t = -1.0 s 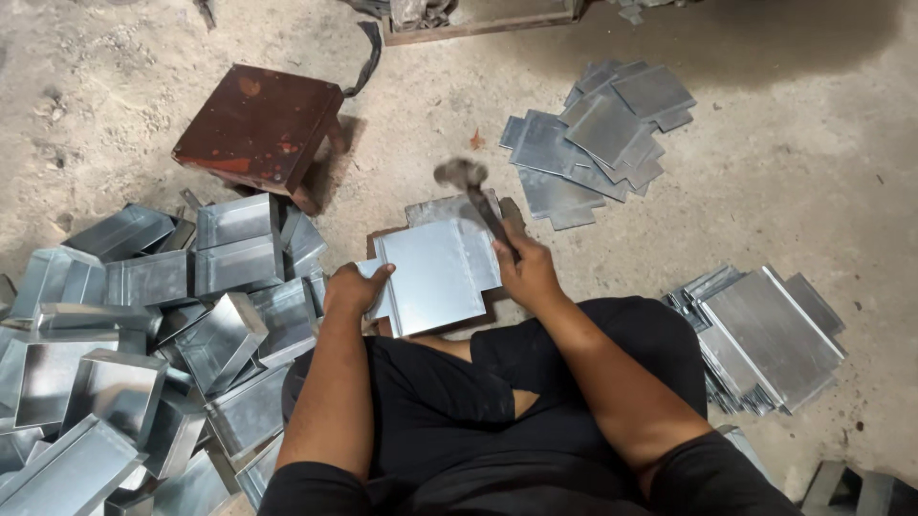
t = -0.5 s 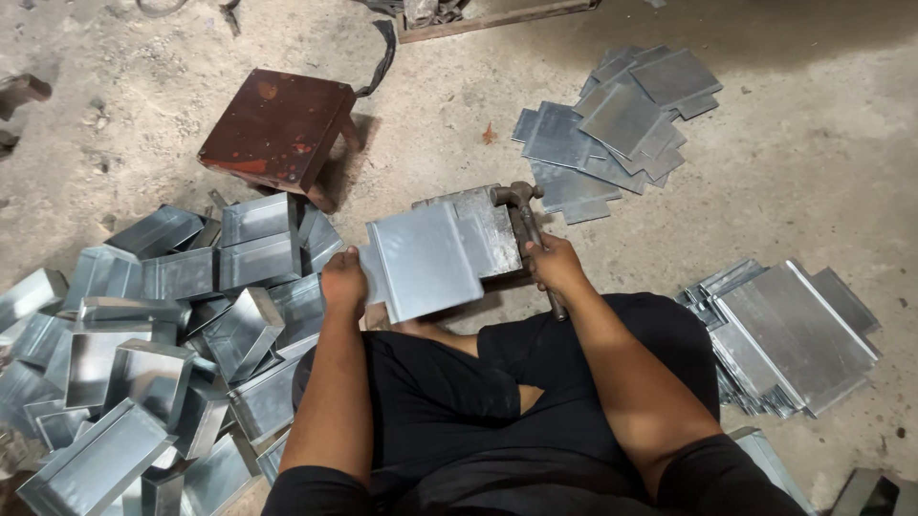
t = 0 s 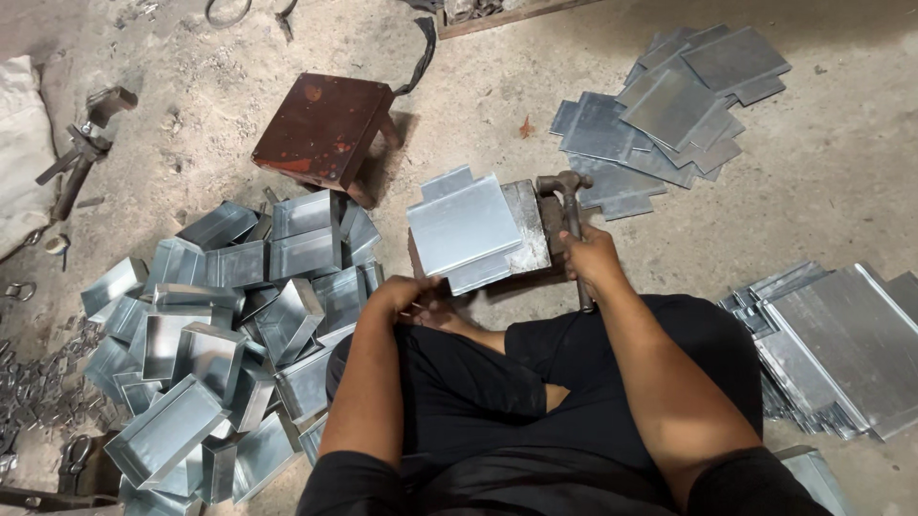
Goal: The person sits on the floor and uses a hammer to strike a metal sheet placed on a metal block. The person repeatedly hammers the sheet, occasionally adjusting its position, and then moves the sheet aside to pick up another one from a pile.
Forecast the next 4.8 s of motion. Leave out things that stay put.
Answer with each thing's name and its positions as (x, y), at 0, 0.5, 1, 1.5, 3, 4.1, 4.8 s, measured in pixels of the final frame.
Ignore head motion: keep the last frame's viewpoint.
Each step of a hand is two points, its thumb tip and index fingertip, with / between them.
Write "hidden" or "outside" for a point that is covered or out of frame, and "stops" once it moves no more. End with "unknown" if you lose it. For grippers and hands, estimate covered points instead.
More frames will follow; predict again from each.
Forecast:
ball-peen hammer: (574, 232) (572, 233) (581, 230) (596, 170) (569, 227) (605, 215) (603, 225)
notched flat metal sheet: (463, 228) (469, 222) (473, 234) (479, 238) (473, 226) (501, 233) (460, 217)
left hand: (434, 277)/(430, 294) (438, 235)/(433, 232) (459, 273)/(481, 244) (435, 239)/(413, 248) (440, 241)/(408, 246) (444, 238)/(428, 252) (454, 255)/(432, 265)
right hand: (563, 235)/(564, 232) (559, 237)/(560, 240) (567, 234)/(568, 235) (593, 216)/(612, 183) (579, 252)/(579, 234) (599, 233)/(604, 225) (595, 238)/(597, 231)

